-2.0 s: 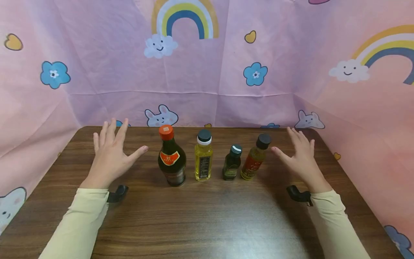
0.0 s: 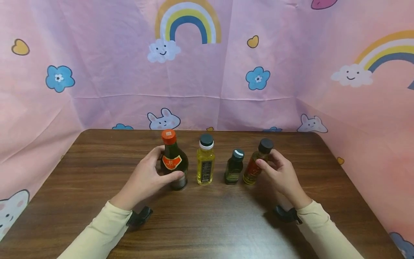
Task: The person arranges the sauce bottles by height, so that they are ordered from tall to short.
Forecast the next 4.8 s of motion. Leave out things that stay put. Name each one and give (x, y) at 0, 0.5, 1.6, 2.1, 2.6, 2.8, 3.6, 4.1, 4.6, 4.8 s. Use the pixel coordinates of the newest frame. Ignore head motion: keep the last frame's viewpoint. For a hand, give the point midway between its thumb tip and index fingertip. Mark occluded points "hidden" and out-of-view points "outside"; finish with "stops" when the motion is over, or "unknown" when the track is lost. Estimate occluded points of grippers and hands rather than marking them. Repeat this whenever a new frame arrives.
large dark bottle with red cap: (173, 161) (173, 161) (170, 154) (168, 138) (171, 132) stops
left hand: (171, 160) (170, 160) (164, 152) (163, 135) (164, 128) (164, 128) (167, 129) (167, 130) (167, 130) (163, 130)

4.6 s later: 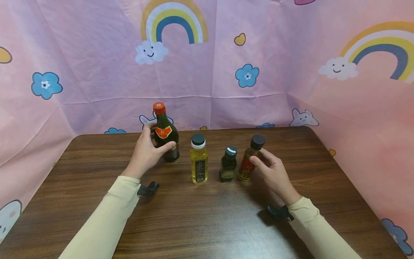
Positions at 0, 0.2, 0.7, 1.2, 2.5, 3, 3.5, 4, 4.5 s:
yellow oil bottle with black label: (199, 160) (199, 160) (199, 160) (199, 160) (199, 160) (199, 159) (196, 145) (196, 142) (197, 141)
left hand: (159, 131) (155, 131) (163, 142) (190, 158) (190, 156) (191, 154) (187, 139) (188, 137) (188, 136)

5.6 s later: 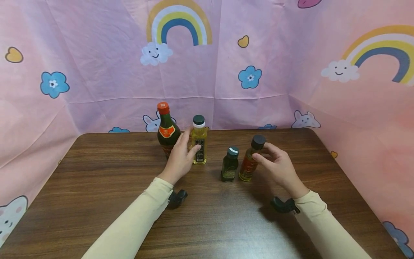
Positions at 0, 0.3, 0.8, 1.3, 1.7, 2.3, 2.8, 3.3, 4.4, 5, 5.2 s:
small dark green bottle: (230, 165) (230, 165) (230, 165) (230, 165) (230, 165) (230, 165) (230, 165) (230, 165) (230, 166) (244, 162) (249, 159)
oil bottle with red label and black cap: (251, 159) (253, 155) (238, 141) (229, 141) stops
right hand: (247, 151) (248, 145) (232, 132) (223, 133) (223, 132) (237, 137) (224, 155) (223, 157) (224, 159) (239, 156) (244, 153)

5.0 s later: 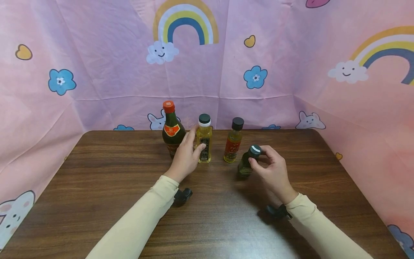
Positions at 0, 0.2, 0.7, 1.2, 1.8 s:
small dark green bottle: (248, 163) (253, 160) (259, 153) (259, 148) (257, 146)
right hand: (244, 156) (248, 153) (255, 146) (255, 139) (253, 137)

